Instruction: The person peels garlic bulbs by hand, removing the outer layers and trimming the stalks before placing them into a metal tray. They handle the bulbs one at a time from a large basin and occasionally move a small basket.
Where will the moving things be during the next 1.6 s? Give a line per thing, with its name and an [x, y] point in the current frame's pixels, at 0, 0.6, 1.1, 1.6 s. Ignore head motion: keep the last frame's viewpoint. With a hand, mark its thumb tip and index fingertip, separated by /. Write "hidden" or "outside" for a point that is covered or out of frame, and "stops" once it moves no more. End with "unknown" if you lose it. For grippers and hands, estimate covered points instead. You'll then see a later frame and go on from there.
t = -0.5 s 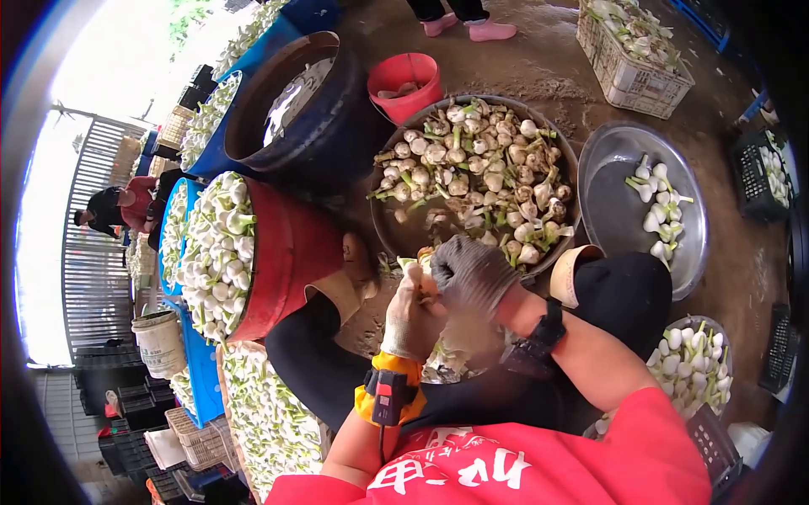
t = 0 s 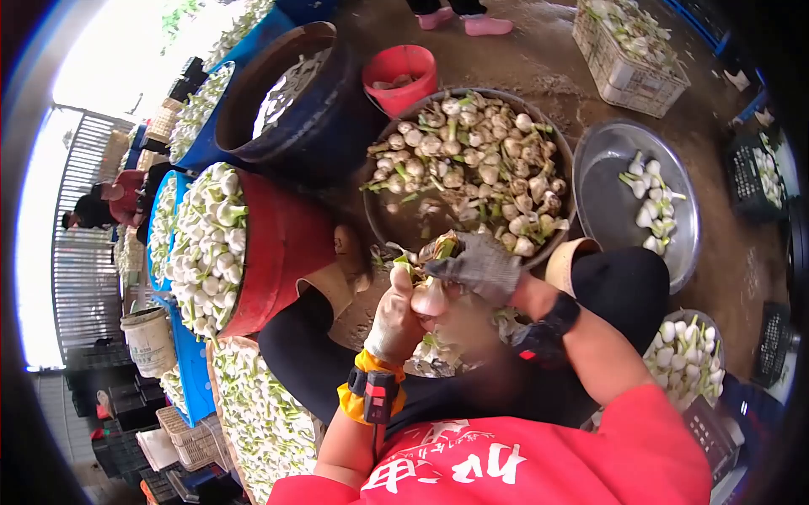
white garlic bulb: [429, 298] [449, 312] [459, 260] hidden
green garlic stalk piece: [404, 264] [414, 282] hidden hidden
left hand: [397, 273]/[441, 278] [431, 287]/[443, 290] [430, 301]/[406, 267] [224, 324]/[221, 319]
right hand: [436, 271]/[430, 259] [443, 294]/[435, 282] [471, 239]/[464, 238] [455, 282]/[472, 274]

